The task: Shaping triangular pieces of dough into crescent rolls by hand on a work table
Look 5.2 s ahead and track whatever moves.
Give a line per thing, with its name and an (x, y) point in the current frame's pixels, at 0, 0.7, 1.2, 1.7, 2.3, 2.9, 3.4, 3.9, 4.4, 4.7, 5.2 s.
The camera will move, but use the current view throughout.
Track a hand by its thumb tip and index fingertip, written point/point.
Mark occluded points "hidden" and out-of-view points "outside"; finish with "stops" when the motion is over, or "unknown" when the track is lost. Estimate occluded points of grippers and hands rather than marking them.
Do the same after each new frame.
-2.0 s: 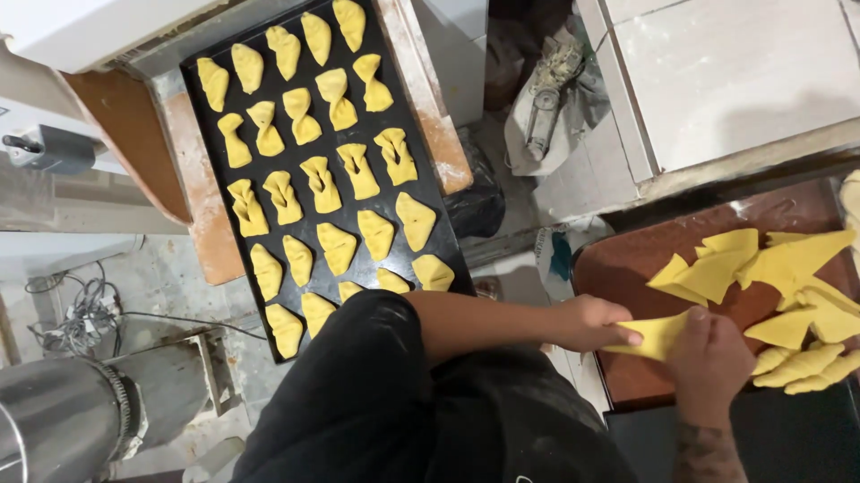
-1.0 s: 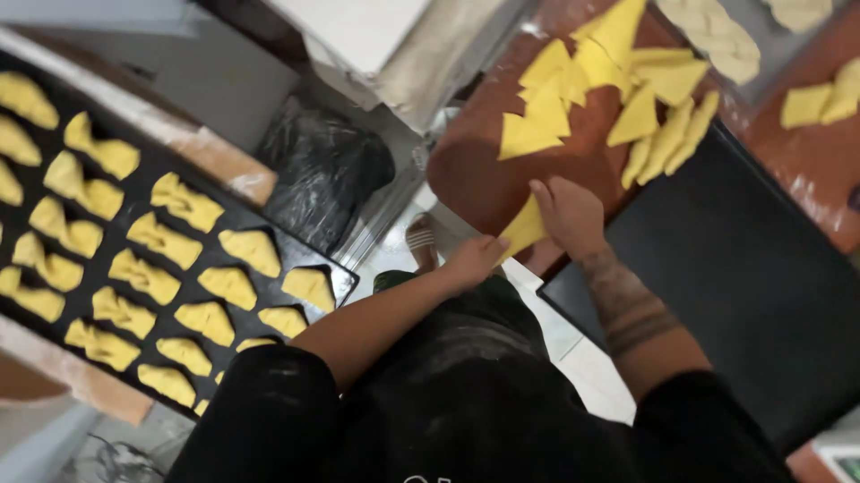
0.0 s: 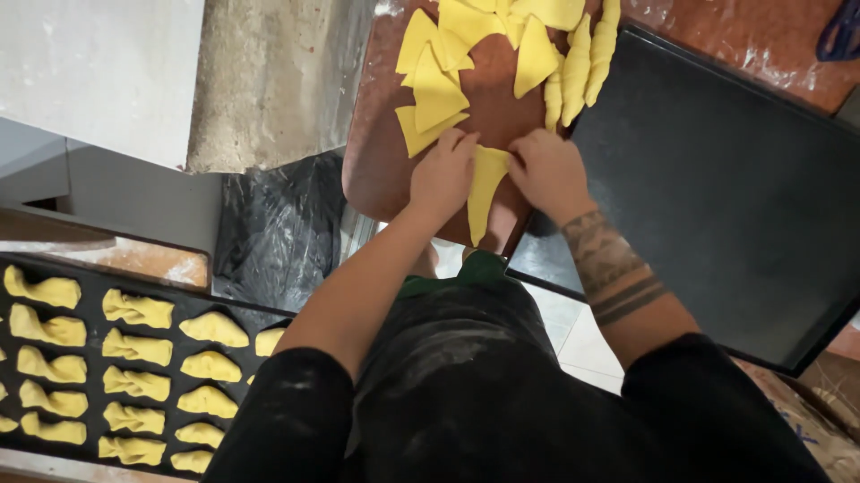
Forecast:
yellow dough piece for a crescent roll: (486, 181) (487, 180) (486, 178) (482, 169) (476, 188) (464, 237) (475, 196) (481, 154) (469, 191) (466, 199) (445, 174)
left hand: (470, 156)/(472, 137) (470, 185)/(461, 162) (454, 194)/(460, 162) (488, 209)/(466, 203) (473, 227)/(477, 236) (463, 247)/(467, 250) (471, 243)/(475, 242) (465, 203)/(473, 207) (456, 222)/(466, 230) (454, 227)/(462, 237) (454, 228)/(452, 227)
right hand: (505, 156)/(513, 150) (518, 183)/(516, 161) (508, 187)/(517, 161) (483, 113)/(483, 89) (435, 118)/(461, 64) (422, 189)/(465, 129) (479, 186)/(483, 172) (475, 81)/(491, 43) (450, 106)/(483, 62) (437, 130)/(484, 76) (420, 175)/(465, 121)

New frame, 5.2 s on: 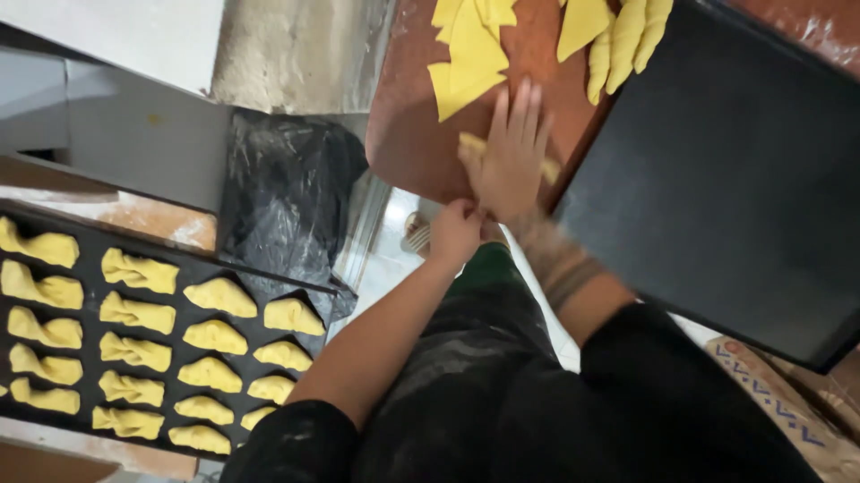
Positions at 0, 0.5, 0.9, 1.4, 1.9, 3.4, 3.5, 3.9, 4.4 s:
yellow dough piece for a crescent roll: (474, 146) (489, 151) (487, 172) (455, 191) (490, 161) (466, 194) (457, 212) (553, 314) outside
left hand: (479, 206)/(475, 206) (504, 190)/(507, 207) (483, 206)/(490, 226) (470, 217)/(471, 224) (488, 198)/(489, 200) (420, 271)/(423, 264) (414, 271)/(417, 266) (418, 274)/(423, 270) (405, 251)/(401, 240)
right hand: (451, 143)/(502, 87) (487, 152)/(495, 119) (494, 88)/(528, 49) (466, 146)/(494, 109) (505, 165)/(510, 148) (467, 213)/(485, 171) (470, 212)/(473, 194) (552, 302)/(546, 294) outside

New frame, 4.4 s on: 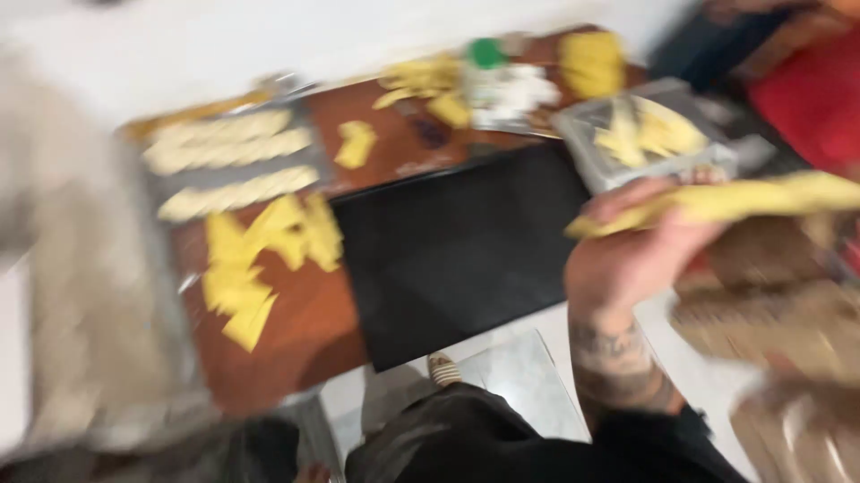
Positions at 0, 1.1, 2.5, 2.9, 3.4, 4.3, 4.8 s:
yellow dough piece for a crescent roll: (719, 201) (438, 334) (259, 284) stops
yellow dough triangle: (242, 298) (242, 298) (242, 298) (242, 298) (238, 299) (275, 337) (283, 353)
left hand: (331, 462)/(328, 458) outside (133, 328)/(134, 316) (305, 427)/(305, 430) (331, 480)/(328, 482) (275, 340)/(278, 339) (287, 332)/(293, 336)
right hand: (660, 213)/(648, 205) (432, 344)/(440, 347) (381, 367)/(383, 354) (353, 315)/(358, 313) (263, 306)/(262, 296) (299, 343)/(305, 332) (280, 364)/(291, 353)

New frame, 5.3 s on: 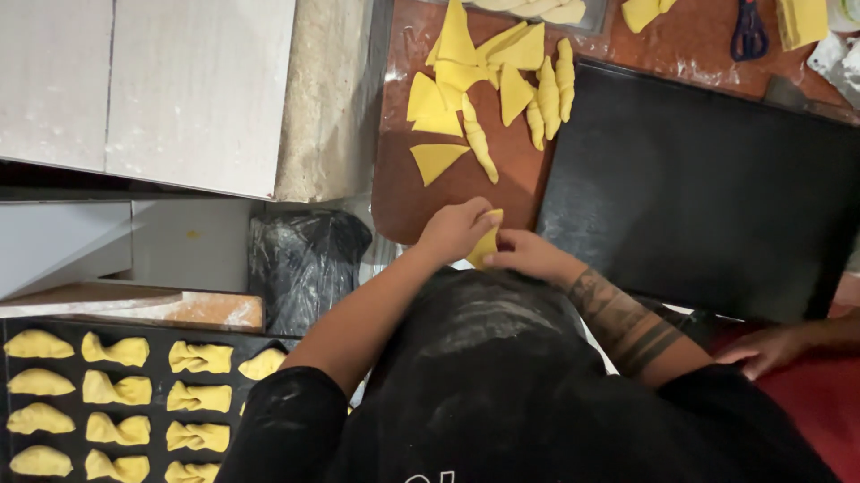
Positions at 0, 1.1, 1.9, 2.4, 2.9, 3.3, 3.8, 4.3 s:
yellow dough triangle: (485, 240) (445, 245) (429, 232) (475, 232) (473, 217) (474, 214) (474, 211) (474, 205)
left hand: (496, 216)/(491, 213) (431, 230)/(430, 228) (411, 225)/(409, 228) (458, 226)/(459, 225) (456, 211)/(455, 202) (450, 204)/(449, 198) (448, 218)/(447, 208) (433, 222)/(434, 202)
right hand: (480, 258)/(482, 247) (835, 144)/(815, 109) (738, 94)/(731, 61) (494, 187)/(477, 187) (486, 204)/(482, 192) (497, 198)/(496, 191) (502, 211)/(501, 197) (500, 176)/(506, 162)

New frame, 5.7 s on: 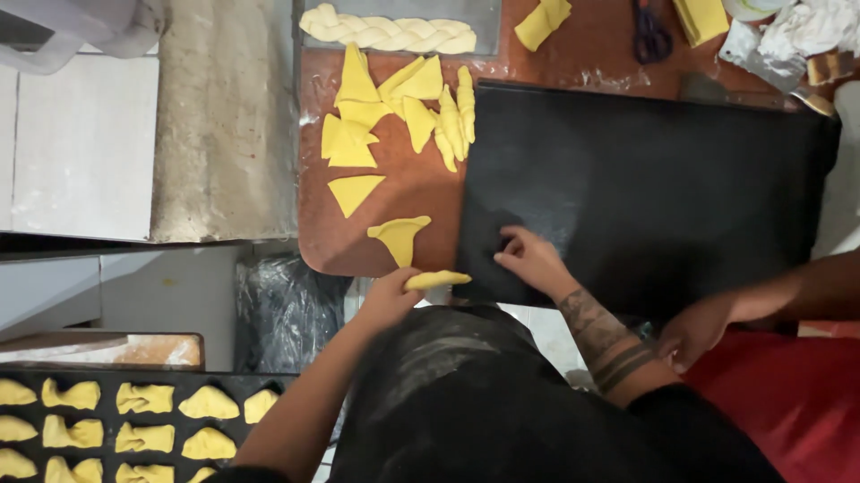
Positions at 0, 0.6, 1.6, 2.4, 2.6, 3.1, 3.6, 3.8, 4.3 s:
yellow dough piece for a crescent roll: (435, 279) (358, 318) hidden hidden hidden hidden hidden hidden hidden
bunch of rolled yellow crescents: (449, 129) (449, 129) (449, 129) (457, 122) (459, 102) (452, 106) (458, 112) (515, 39) outside
rolled yellow dough crescent: (466, 106) (466, 106) (466, 106) (466, 106) (482, 88) (493, 107) (547, 81) (547, 81) (505, 79)
left hand: (422, 293)/(425, 275) (354, 340)/(353, 331) (372, 265)/(370, 253) (467, 102)/(452, 130) (499, 109)/(448, 115) (479, 118)/(435, 105) (466, 99)/(461, 98) (529, 13)/(524, 9) (499, 118)/(472, 103)
right hand: (494, 256)/(502, 230) (496, 134)/(508, 92) (460, 145)/(473, 122) (581, 274)/(578, 268) (615, 270)/(612, 261) (632, 260)/(627, 253) (640, 256)/(633, 249) (640, 259)/(632, 253) (651, 248)/(642, 243)

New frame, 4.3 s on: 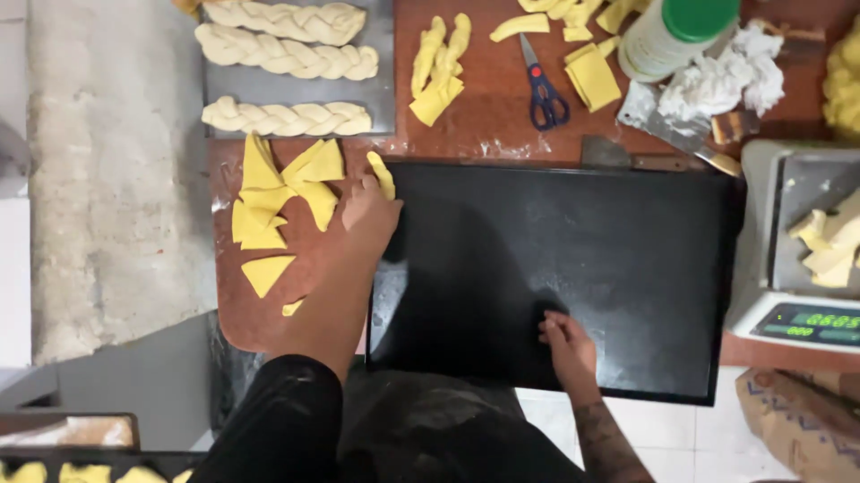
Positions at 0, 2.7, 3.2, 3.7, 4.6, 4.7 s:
yellow dough triangle: (292, 309) (292, 309) (292, 309) (292, 309) (305, 330) (309, 328)
rolled yellow dough crescent: (382, 176) (501, 92) stops
right hand: (551, 326)/(546, 317) (408, 313)/(408, 311) (431, 327)/(432, 325) (439, 276)/(413, 272) (334, 313)/(337, 298) (337, 310)/(338, 298)

